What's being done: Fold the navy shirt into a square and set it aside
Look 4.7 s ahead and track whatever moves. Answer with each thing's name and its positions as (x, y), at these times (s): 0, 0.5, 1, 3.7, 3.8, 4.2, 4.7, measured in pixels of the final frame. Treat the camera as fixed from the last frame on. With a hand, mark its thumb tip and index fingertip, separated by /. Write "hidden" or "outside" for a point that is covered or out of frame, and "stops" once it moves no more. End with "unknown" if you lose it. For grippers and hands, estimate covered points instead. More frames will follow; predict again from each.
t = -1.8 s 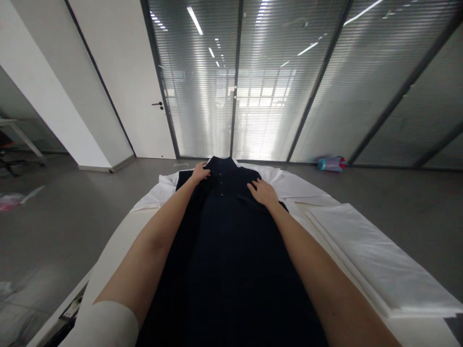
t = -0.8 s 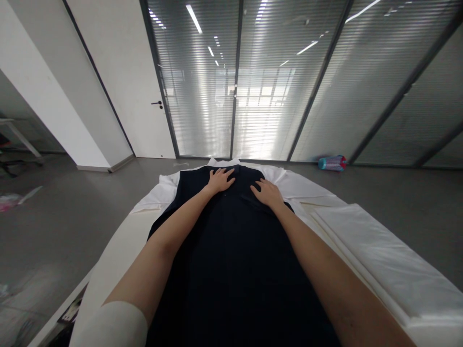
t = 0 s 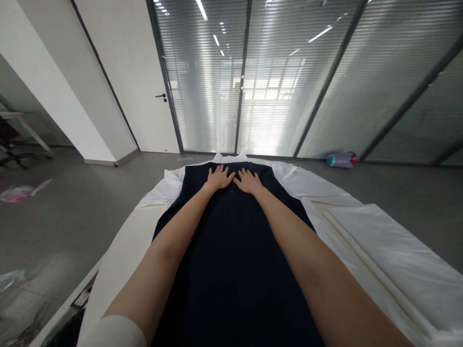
navy shirt: (233, 255) (233, 255) (240, 270) (211, 270) (201, 277) (209, 279) (209, 279)
left hand: (233, 173)/(230, 168) (247, 174)/(246, 172) outside unknown
right hand: (232, 178)/(237, 171) (286, 185)/(288, 188) (281, 200)/(291, 198) (233, 167)/(236, 172) (233, 167)/(236, 171) (235, 172)/(243, 164) (231, 174)/(238, 165)

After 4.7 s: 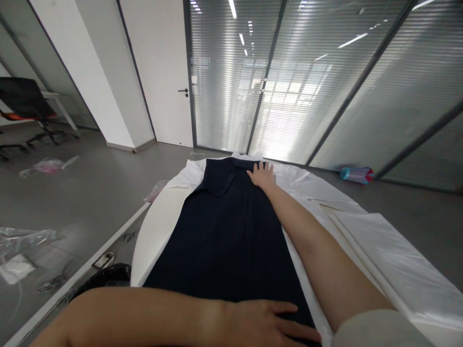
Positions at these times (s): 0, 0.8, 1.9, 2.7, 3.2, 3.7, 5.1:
navy shirt: (226, 251) (223, 248) (247, 252) (235, 244) (234, 245) (236, 245) (238, 243)
left hand: outside (211, 170)/(207, 169) unknown
right hand: (247, 170)/(254, 164) outside outside/(237, 345) (251, 342)/(266, 342) outside outside outside

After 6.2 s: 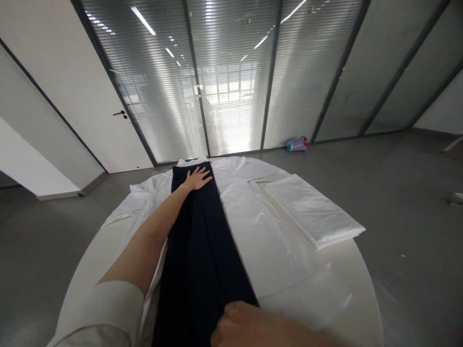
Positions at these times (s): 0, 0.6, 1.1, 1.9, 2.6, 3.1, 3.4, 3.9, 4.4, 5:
navy shirt: hidden (206, 269) (206, 269) (206, 269) (206, 269) (206, 269) (206, 269) (208, 276) (208, 275) (199, 235)
left hand: (212, 177)/(210, 171) (207, 245)/(216, 228) outside outside (191, 252)/(193, 225) outside outside outside outside (146, 276)/(148, 294)

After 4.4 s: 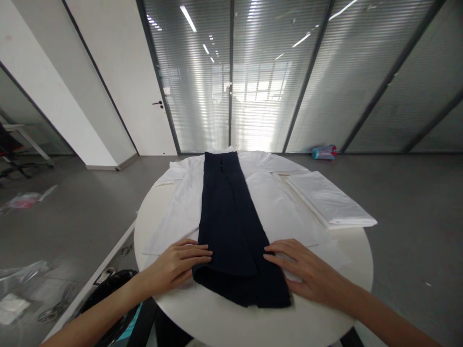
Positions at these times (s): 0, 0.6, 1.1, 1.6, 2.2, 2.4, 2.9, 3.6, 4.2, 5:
navy shirt: (233, 231) (231, 201) (228, 193) (227, 194) (226, 195) (226, 195) (226, 195) (226, 195) (226, 200) (227, 197)
left hand: (194, 267)/(214, 261) (204, 209)/(199, 225) (213, 195)/(209, 191) (210, 220)/(204, 202) (207, 224)/(205, 207) (210, 213)/(211, 201) (224, 218)/(222, 199) (223, 203)/(225, 189) (212, 156)/(206, 150) (213, 151)/(213, 148)
right hand: (284, 270)/(264, 258) (269, 217)/(263, 222) (247, 194)/(249, 198) (257, 212)/(252, 198) (257, 215)/(251, 206) (249, 212)/(245, 201) (239, 220)/(241, 202) (230, 191)/(230, 183) (229, 187)/(230, 186) (243, 148)/(245, 150)

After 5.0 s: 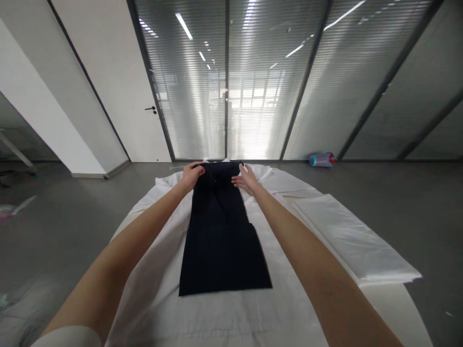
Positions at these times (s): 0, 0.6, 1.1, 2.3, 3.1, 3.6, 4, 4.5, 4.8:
navy shirt: (221, 227) (223, 230) stops
left hand: (205, 168)/(205, 164) (204, 175)/(200, 175) (199, 198)/(196, 193) (208, 205)/(196, 187) (209, 195)/(211, 188) (193, 191)/(191, 189) (200, 192)/(204, 185) (204, 193)/(202, 190) (196, 191)/(198, 182)
right hand: (240, 164)/(243, 165) (234, 175)/(236, 174) (238, 197)/(242, 193) (240, 205)/(243, 195) (220, 199)/(220, 193) (236, 197)/(240, 189) (236, 194)/(233, 188) (222, 193)/(223, 189) (235, 190)/(234, 182)

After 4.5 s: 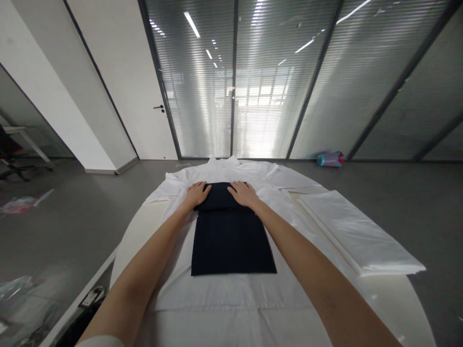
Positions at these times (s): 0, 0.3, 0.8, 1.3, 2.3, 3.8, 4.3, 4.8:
navy shirt: (231, 227) (230, 226) (229, 217) (232, 245) (231, 244) (368, 213) (368, 230) (371, 244)
left hand: (212, 188)/(210, 185) (205, 186)/(207, 177) (199, 183)/(207, 172) (194, 266)/(214, 260) (215, 242)/(213, 217) (311, 183)/(326, 184) (333, 205)/(337, 208) (383, 269)/(381, 245)
right hand: (229, 188)/(230, 184) (242, 186)/(240, 178) (249, 177)/(244, 173) (275, 263)/(264, 263) (245, 244)/(246, 220) (414, 216)/(415, 203) (398, 217)/(389, 212) unknown

